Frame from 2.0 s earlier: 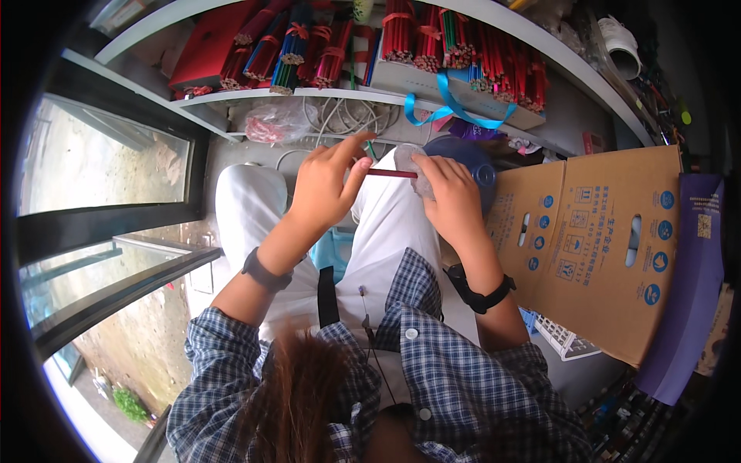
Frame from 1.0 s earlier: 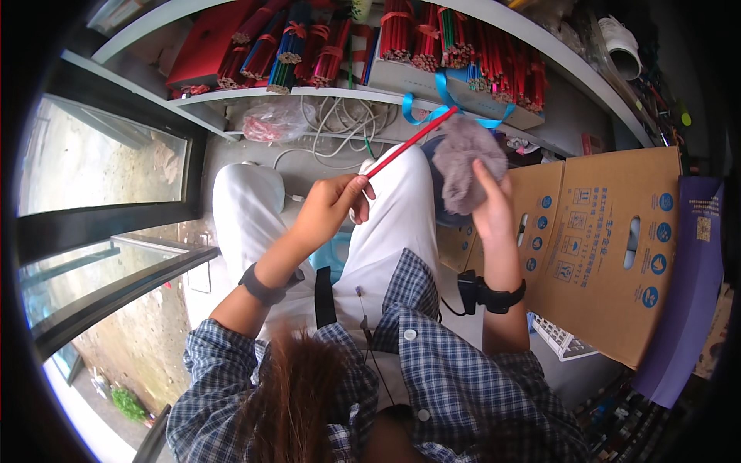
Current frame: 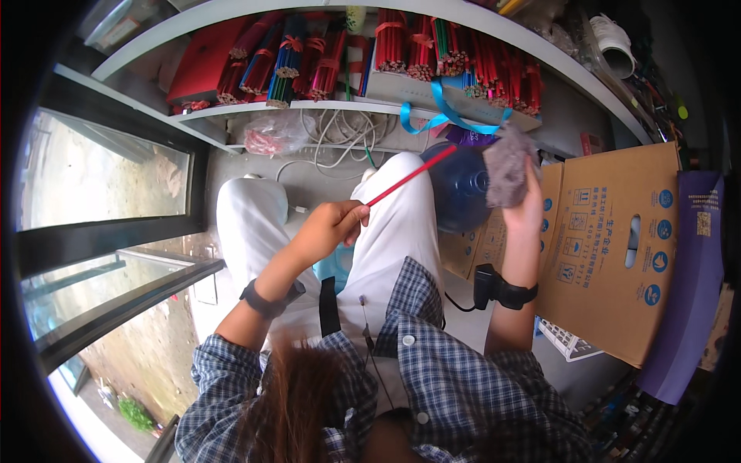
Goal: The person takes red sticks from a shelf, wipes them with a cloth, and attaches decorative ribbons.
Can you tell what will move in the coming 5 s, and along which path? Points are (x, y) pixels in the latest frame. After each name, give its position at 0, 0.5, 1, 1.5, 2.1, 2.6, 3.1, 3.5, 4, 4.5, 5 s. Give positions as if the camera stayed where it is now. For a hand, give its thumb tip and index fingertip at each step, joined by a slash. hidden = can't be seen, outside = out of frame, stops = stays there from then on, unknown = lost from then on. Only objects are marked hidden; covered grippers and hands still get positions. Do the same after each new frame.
gray-purple cloth: (507, 166) (499, 217) (498, 222) (490, 216) (479, 212) (482, 212) (478, 207) (480, 214) (477, 215) stops
red stick: (409, 177) (468, 73) hidden hidden hidden hidden hidden hidden hidden hidden hidden
ribbon-tied bundle of blue sticks: (291, 50) (291, 50) (291, 50) (291, 50) (291, 50) (276, 46) (261, 61) (269, 52) stops
left hand: (369, 208)/(363, 228) (463, 101)/(457, 89) (466, 68)/(457, 43) (451, 66)/(437, 51) (308, 94)/(308, 75) (281, 68)/(284, 46) (304, 62)/(308, 36) (307, 62)/(298, 39) (311, 70)/(303, 58) (311, 63)/(295, 56) (308, 51)/(307, 56)
right hand: (526, 162)/(516, 148) (515, 214)/(514, 200) (513, 218)/(514, 203) (507, 212)/(502, 198) (494, 208)/(490, 195) (497, 209)/(493, 197) (490, 204)/(487, 193) (492, 209)/(490, 198) (487, 211)/(485, 201) stops

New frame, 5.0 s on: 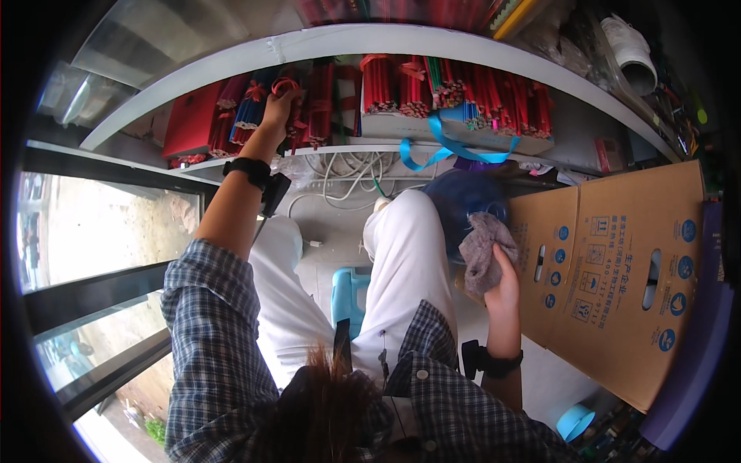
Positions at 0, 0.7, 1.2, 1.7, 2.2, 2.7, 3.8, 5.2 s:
gray-purple cloth: (485, 250) (396, 271) (382, 297) (411, 297) (430, 293) (406, 286) (454, 215) (481, 217)
ribbon-tied bundle of red sticks: (289, 102) (321, 150) (344, 203) (325, 138) (351, 105) (347, 115) stops
red stick: hidden hidden (352, 191) (390, 214) (425, 209) (392, 195) (422, 239) (402, 209)
left hand: (297, 89)/(297, 94) (330, 152)/(330, 141) (346, 196)/(346, 179) (344, 142)/(333, 127) (355, 126)/(349, 102) (404, 236)/(415, 231) (392, 263)/(391, 217) (380, 255)/(381, 244)
right hand: (496, 246)/(495, 233) (415, 246)/(400, 222) (377, 281)/(374, 266) (413, 285)/(413, 271) (436, 281)/(436, 266) (403, 273)/(406, 255) (466, 217)/(460, 196) (499, 207)/(489, 189)

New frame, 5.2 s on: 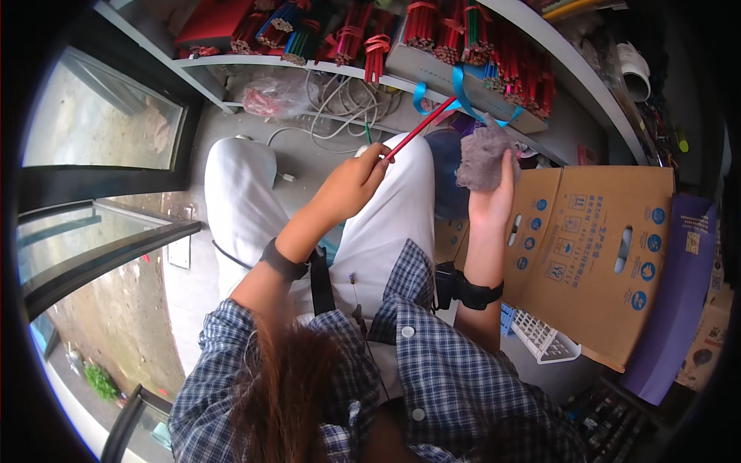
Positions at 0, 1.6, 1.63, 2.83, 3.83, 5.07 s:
gray-purple cloth: (483, 159) (413, 171) (414, 171) (421, 165) (423, 170) (397, 215)
red stick: (418, 130) (392, 172) (392, 173) (447, 146) (438, 134) (390, 122)
left hand: (387, 167)/(388, 160) (390, 171)/(392, 150) (390, 172)/(391, 152) (390, 174)/(381, 176) (394, 169)/(392, 183) (393, 174)/(398, 172)
right hand: (502, 152)/(494, 137) (425, 179)/(414, 150) (425, 179)/(414, 151) (417, 171)/(424, 147) (426, 173)/(427, 151) (411, 233)/(396, 184)

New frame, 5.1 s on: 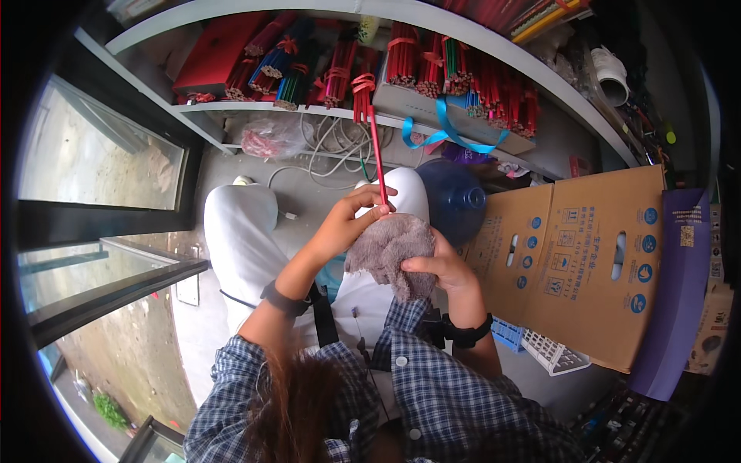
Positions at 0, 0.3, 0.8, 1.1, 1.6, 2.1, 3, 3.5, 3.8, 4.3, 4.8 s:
gray-purple cloth: (391, 251) (451, 200) (502, 118) (499, 134) (481, 180) (459, 239) (453, 220) (379, 209) (399, 206) (492, 182) (402, 197)
red stick: (379, 162) (471, 122) hidden hidden hidden hidden hidden hidden hidden hidden hidden
red stick: hidden hidden hidden hidden hidden hidden (332, 132) (405, 174) (422, 184) (419, 194) (411, 169)
left hand: (386, 211)/(391, 209) (365, 190)/(371, 177) (354, 188)/(362, 183) (355, 190)/(363, 185) (354, 190)/(360, 184) (351, 116)/(349, 129) (323, 176)/(316, 185) (364, 237)/(352, 231) (376, 231)/(369, 230) (372, 232)/(358, 238) (382, 226)/(366, 243)
right hand: (405, 267)/(389, 222) (448, 205)/(461, 171) (495, 110)/(501, 98) (491, 124)/(496, 105) (477, 182)/(495, 153) (454, 242)/(476, 221) (461, 223)/(469, 204) (381, 202)/(385, 185) (409, 194)/(407, 181) (510, 174)/(500, 161) (419, 194)/(409, 178)

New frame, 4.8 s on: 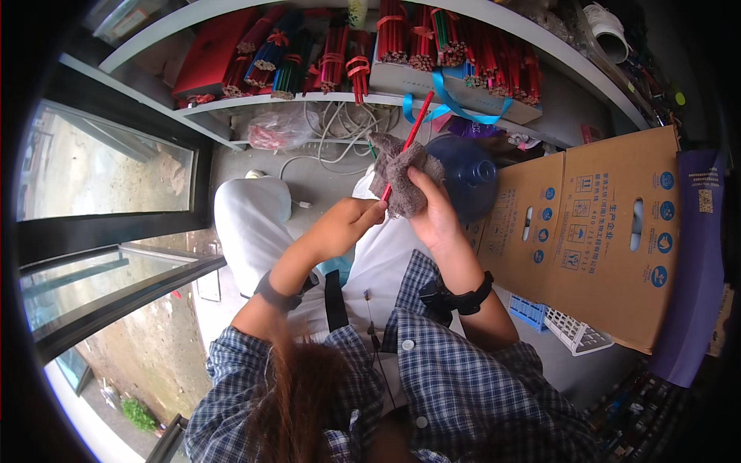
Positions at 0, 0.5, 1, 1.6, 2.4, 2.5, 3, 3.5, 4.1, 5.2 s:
gray-purple cloth: (402, 172) (400, 183) (411, 175) (432, 190) (397, 185) (399, 185) (496, 158) (400, 230) (466, 187) (496, 153)
red stick: (409, 144) (394, 151) (376, 167) (399, 195) (420, 160) (422, 161) (405, 151) (388, 128) (454, 103) hidden
left hand: (383, 204)/(371, 223) (393, 225)/(382, 232) (354, 170)/(349, 142) (374, 203)/(376, 193) (369, 206)/(374, 184) (369, 207)/(374, 183) (363, 192)/(362, 189) (388, 179)/(392, 171) (375, 160)/(373, 142) (336, 145)/(338, 140)
right hand: (418, 168)/(408, 153) (395, 180)/(395, 163) (408, 195)/(419, 150) (447, 202)/(436, 176) (393, 191)/(402, 163) (395, 189)/(402, 162) (499, 157)/(499, 142) (412, 238)/(393, 197) (480, 197)/(483, 158) (497, 147)/(518, 121)

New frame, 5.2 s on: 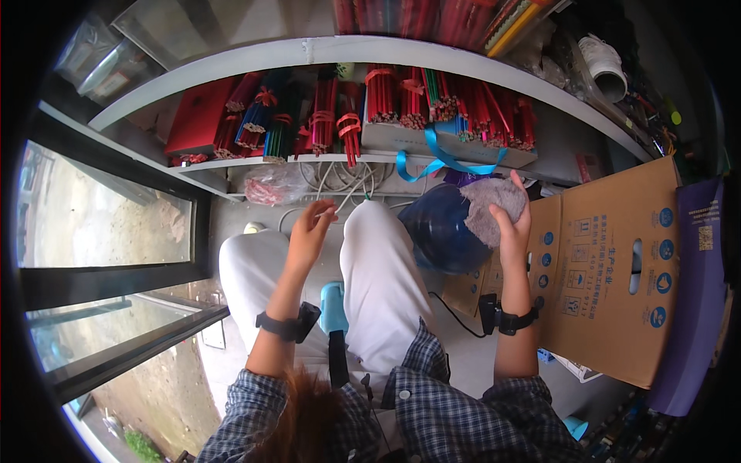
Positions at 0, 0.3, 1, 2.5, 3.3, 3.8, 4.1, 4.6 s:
gray-purple cloth: (492, 208) (480, 254) (476, 252) (467, 212) (387, 251) (438, 216) (485, 207) (401, 238)
red stick: hidden hidden (335, 166) (391, 199) (388, 200) (401, 243) (406, 211) (436, 215)
left hand: (331, 210)/(332, 203) (339, 160)/(343, 170) (328, 195)/(324, 204) (352, 246)/(353, 259) (355, 257)/(353, 249) (376, 264)/(367, 264) (368, 250)/(361, 255) (377, 266)/(376, 262)
right hand: (493, 203)/(514, 172) (482, 253)/(500, 224) (488, 251)/(495, 222) (493, 205)/(476, 188) (371, 260)/(413, 224) (443, 212)/(443, 196) (500, 198)/(493, 184) (396, 236)/(408, 210)

